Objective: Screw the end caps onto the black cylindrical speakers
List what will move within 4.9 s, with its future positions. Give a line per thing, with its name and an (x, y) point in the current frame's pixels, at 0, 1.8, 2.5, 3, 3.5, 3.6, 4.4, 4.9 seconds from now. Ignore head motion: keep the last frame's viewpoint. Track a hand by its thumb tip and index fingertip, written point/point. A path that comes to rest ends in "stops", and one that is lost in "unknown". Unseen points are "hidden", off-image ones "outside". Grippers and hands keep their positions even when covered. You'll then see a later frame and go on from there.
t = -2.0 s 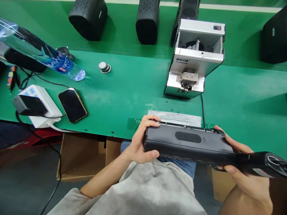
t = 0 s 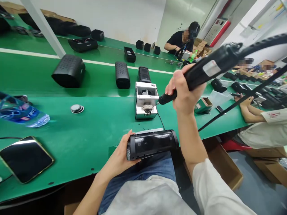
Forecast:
black electric screwdriver: (200, 74) (131, 104) (139, 104) (184, 68) (175, 66) (172, 72) (177, 91) (170, 102)
left hand: (137, 157)/(132, 131) (143, 165)/(136, 135) (143, 164)/(136, 135) (140, 158)/(135, 133) stops
right hand: (176, 66)/(178, 76) (110, 110)/(119, 109) (112, 113)/(123, 113) (168, 53)/(169, 73) (155, 58)/(160, 74) (154, 63)/(162, 78) (150, 97)/(158, 97) (148, 108)/(158, 109)

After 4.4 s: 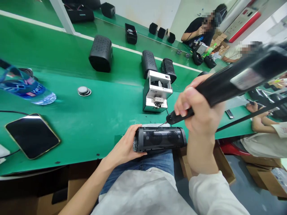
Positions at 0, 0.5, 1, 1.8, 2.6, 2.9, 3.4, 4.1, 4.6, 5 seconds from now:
black electric screwdriver: (226, 85) (206, 98) (235, 81) (217, 57) (248, 88) (241, 88) (222, 108) (260, 79) (217, 64) outside
right hand: (181, 89)/(191, 90) (174, 102)/(183, 105) (210, 69)/(220, 71) (196, 51)/(197, 63) (229, 75)/(241, 78) (219, 80)/(230, 82) (195, 108)/(206, 109) (229, 64)/(242, 71) (194, 54)/(195, 66) (257, 84)/(271, 86)

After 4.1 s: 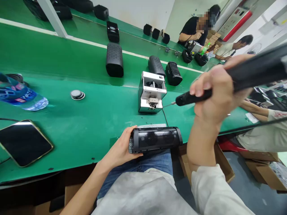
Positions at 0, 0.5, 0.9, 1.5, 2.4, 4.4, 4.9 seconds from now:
black cylindrical speaker: (156, 139) (155, 140) (154, 140) (153, 141) (155, 140) (148, 144) (144, 142)
black electric screwdriver: (238, 78) (202, 64) (279, 89) (230, 107) (265, 87) hidden hidden
right hand: (210, 64)/(222, 70) (179, 55)/(182, 67) (239, 82)/(252, 84) (203, 103)/(212, 105) (223, 77)/(232, 79) unknown

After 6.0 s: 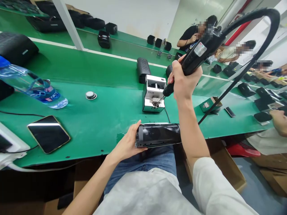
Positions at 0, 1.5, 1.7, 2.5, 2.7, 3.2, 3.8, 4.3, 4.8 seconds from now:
black cylindrical speaker: (158, 135) hidden hidden (159, 135) (160, 135) (159, 135) (159, 135) (159, 134) (151, 136)
black electric screwdriver: (194, 60) hidden (183, 131) (260, 123) (225, 62) (193, 60) (270, 147) (270, 143) (235, 143)

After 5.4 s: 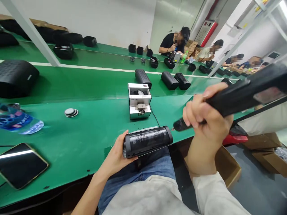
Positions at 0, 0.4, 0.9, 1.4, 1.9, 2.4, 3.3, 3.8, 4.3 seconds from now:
black cylindrical speaker: (148, 142) (148, 141) (148, 141) (148, 141) (148, 141) (146, 140) hidden hidden (100, 82)
black electric screwdriver: (231, 100) (163, 65) (155, 62) (156, 73) (208, 100) (243, 137) (199, 129) (279, 128) (192, 128)
right hand: (191, 104)/(202, 98) (144, 63)/(150, 70) (134, 69)/(142, 70) (145, 69)/(149, 70) (193, 88)/(202, 87) (218, 121)/(237, 122) (180, 137)/(191, 136) (251, 132)/(243, 122) (192, 122)/(189, 122)

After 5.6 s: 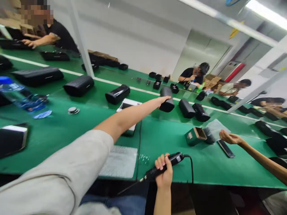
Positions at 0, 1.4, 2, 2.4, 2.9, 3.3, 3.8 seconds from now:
black electric screwdriver: (162, 167) (124, 90) (84, 98) (54, 93) (70, 105) (83, 107) (110, 86)
black cylindrical speaker: (167, 100) (127, 166) (131, 167) (130, 167) (126, 167) (125, 167) (130, 167)
left hand: (180, 94)/(178, 97) (97, 174)/(100, 138) (96, 179)/(102, 141) (96, 180)/(102, 142) (95, 178)/(102, 145) (96, 177)/(102, 145) (97, 176)/(102, 143)
right hand: (166, 155)/(166, 156) (112, 87)/(119, 92) (82, 89)/(89, 90) (58, 94)/(60, 93) (56, 112)/(69, 114) (63, 111)/(77, 116) (98, 78)/(114, 87)

